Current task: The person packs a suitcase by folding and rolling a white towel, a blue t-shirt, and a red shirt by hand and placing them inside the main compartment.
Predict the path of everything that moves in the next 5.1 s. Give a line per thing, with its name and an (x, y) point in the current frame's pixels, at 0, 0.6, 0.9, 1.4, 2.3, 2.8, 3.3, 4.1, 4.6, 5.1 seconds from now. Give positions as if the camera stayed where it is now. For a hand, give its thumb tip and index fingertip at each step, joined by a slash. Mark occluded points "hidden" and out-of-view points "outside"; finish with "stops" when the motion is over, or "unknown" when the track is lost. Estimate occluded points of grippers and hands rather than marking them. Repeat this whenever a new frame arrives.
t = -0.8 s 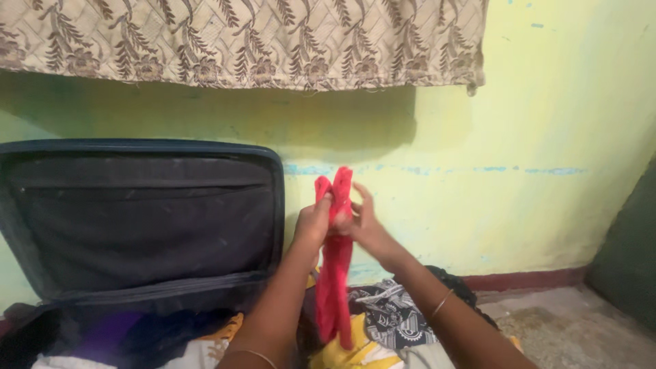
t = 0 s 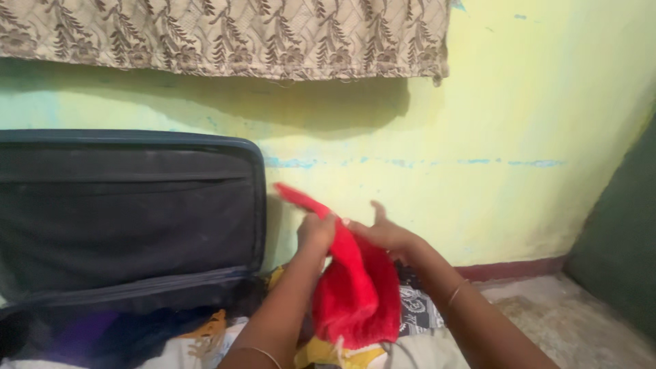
red drawstring pants: (354, 275) (346, 255) (369, 258) (367, 277) (341, 278) (358, 277) (346, 272) (335, 261) (336, 258) (341, 267)
left hand: (333, 215)/(325, 219) (318, 210)/(319, 222) (348, 216)/(327, 187) (364, 224)/(358, 209) (323, 222)/(316, 216) (323, 218)/(307, 220) (328, 211)/(307, 211) (328, 198)/(306, 195) (306, 194)/(292, 194) (316, 189)/(307, 183)
right hand: (349, 215)/(382, 201) (365, 221)/(361, 209) (372, 197)/(379, 178) (365, 218)/(360, 199) (362, 218)/(367, 206) (378, 215)/(382, 202) (343, 213)/(353, 211) (333, 230)/(335, 217) (350, 256)/(351, 248) (333, 224)/(347, 207)

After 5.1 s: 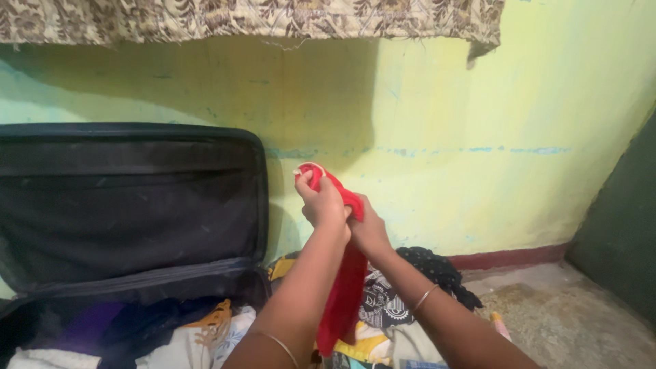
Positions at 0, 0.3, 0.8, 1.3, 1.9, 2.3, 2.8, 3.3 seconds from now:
red drawstring pants: (348, 261) (368, 268) (352, 257) (358, 278) (371, 263) (357, 270) (360, 273) (348, 267)
left hand: (321, 178)/(311, 172) (324, 176)/(302, 181) (344, 195)/(349, 203) (363, 216)/(363, 216) (348, 202)/(320, 188) (349, 217)/(353, 204) (355, 243)/(336, 212) (346, 198)/(338, 194)
right hand: (340, 216)/(353, 197) (373, 215)/(357, 200) (370, 190)/(360, 194) (382, 180)/(383, 199) (384, 186)/(390, 170) (372, 215)/(368, 199) (377, 234)/(378, 216) (379, 201)/(381, 189)

